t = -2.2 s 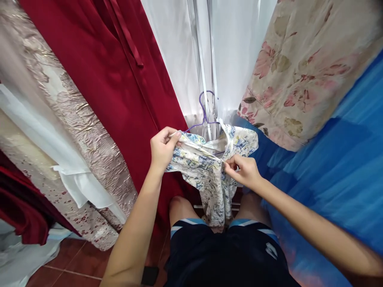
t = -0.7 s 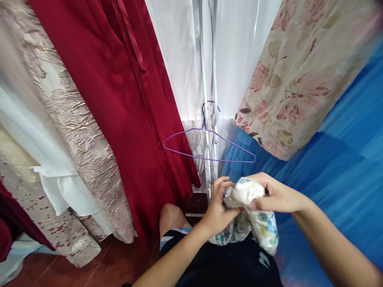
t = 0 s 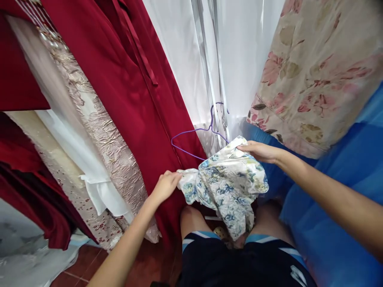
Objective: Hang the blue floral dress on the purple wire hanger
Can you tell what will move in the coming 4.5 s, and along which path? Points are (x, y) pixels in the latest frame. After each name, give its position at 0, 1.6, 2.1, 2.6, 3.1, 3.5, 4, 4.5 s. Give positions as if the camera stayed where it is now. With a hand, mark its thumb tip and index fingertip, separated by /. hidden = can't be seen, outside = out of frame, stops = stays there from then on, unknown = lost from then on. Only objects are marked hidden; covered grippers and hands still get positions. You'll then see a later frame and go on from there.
blue floral dress: (227, 185) hidden hidden hidden (234, 190) (224, 185) (226, 183) (229, 178)
purple wire hanger: (209, 136) hidden hidden hidden (228, 137) stops
right hand: (236, 148)/(234, 153) (253, 272)/(224, 243) unknown

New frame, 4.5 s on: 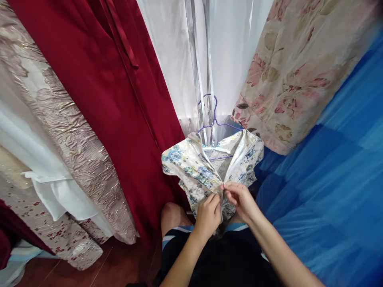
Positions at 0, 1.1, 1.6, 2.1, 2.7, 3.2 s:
blue floral dress: (212, 174) (213, 178) (219, 172) (231, 181) (240, 208) (213, 192)
left hand: (217, 204)/(222, 205) (212, 137)/(212, 143) (161, 148)/(162, 153) (224, 171)/(224, 176) (223, 198)/(225, 197) (169, 175)/(169, 173)
right hand: (224, 186)/(222, 190) (214, 150)/(218, 157) (226, 175)/(225, 182) (234, 192)/(231, 189) (246, 186)/(242, 181) (241, 156)/(242, 156)

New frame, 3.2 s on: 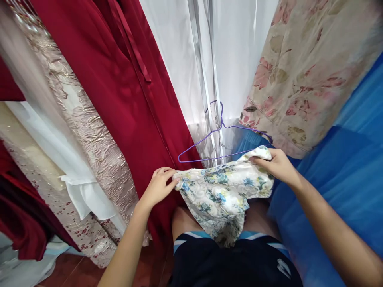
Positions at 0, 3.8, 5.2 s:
blue floral dress: (223, 196) (207, 186) (220, 185)
left hand: (179, 179)/(179, 177) (187, 197)/(196, 190) (212, 177)/(212, 171)
right hand: (251, 159)/(252, 160) (215, 204)/(217, 205) (215, 147)/(215, 151)

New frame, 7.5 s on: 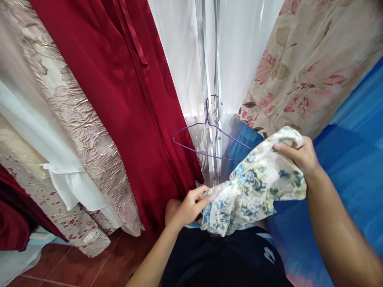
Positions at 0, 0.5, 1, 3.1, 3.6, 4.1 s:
blue floral dress: (256, 185) (217, 180) (219, 174) hidden (214, 177) (213, 176)
purple wire hanger: (208, 132) (208, 132) (208, 132) hidden (222, 128) (222, 128)
left hand: (212, 199)/(210, 199) (167, 164)/(172, 165) (182, 129)/(181, 121) unknown
right hand: (266, 147)/(268, 148) (230, 145)/(230, 149) (241, 152)/(236, 141) (239, 273)/(218, 245) (223, 192)/(219, 191) (218, 190)/(222, 197)

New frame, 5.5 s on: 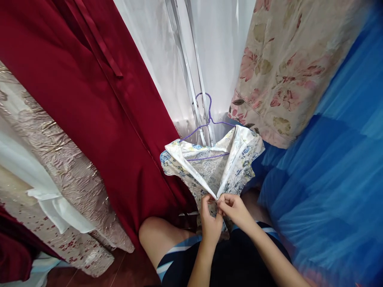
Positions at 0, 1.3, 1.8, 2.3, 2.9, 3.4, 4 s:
blue floral dress: (214, 171) (214, 181) (216, 171) (230, 175) (237, 202) (242, 227) (236, 213)
left hand: (219, 206)/(214, 197) (211, 145)/(214, 144) (150, 144)/(154, 147) (191, 171)/(189, 177) (214, 178)/(217, 173) (226, 216)/(235, 198) (218, 200)/(217, 208)
right hand: (217, 203)/(220, 210) (216, 146)/(216, 152) (219, 170)/(221, 174) (235, 180)/(238, 187) (237, 186)/(241, 194) (251, 178)/(253, 184) (244, 170)/(240, 175)

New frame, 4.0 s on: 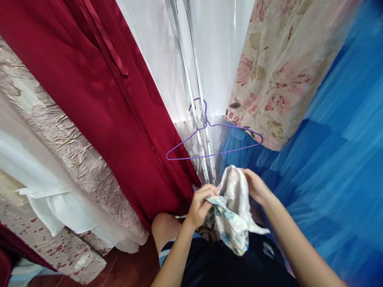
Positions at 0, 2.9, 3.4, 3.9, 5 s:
blue floral dress: (233, 210) (221, 182) (217, 180) (216, 181) hidden
left hand: (216, 198)/(215, 206) (173, 153)/(174, 152) (166, 161)/(170, 160) (166, 155)/(170, 157) unknown

